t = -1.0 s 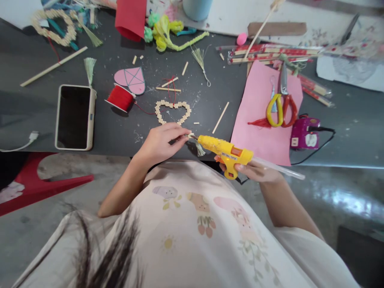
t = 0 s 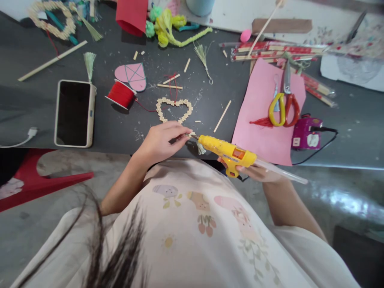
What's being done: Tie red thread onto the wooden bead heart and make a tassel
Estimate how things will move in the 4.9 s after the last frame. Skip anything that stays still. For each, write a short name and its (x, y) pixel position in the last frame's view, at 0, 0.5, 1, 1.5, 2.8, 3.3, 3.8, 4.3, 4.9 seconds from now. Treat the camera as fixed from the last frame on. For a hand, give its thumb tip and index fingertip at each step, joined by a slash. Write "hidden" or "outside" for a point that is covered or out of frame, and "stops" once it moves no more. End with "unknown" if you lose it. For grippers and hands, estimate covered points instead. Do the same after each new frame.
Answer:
yellow hot glue gun: (229, 153) (228, 152) (230, 153) (231, 153) hidden (239, 124) stops
short wooden stick piece: (198, 122) (198, 122) (198, 122) (198, 122) (198, 122) (198, 122) (193, 125) (188, 129) (186, 131)
right hand: (234, 168)/(221, 166) (233, 168)/(219, 164) (236, 166)/(217, 159) (236, 167)/(218, 154) unknown

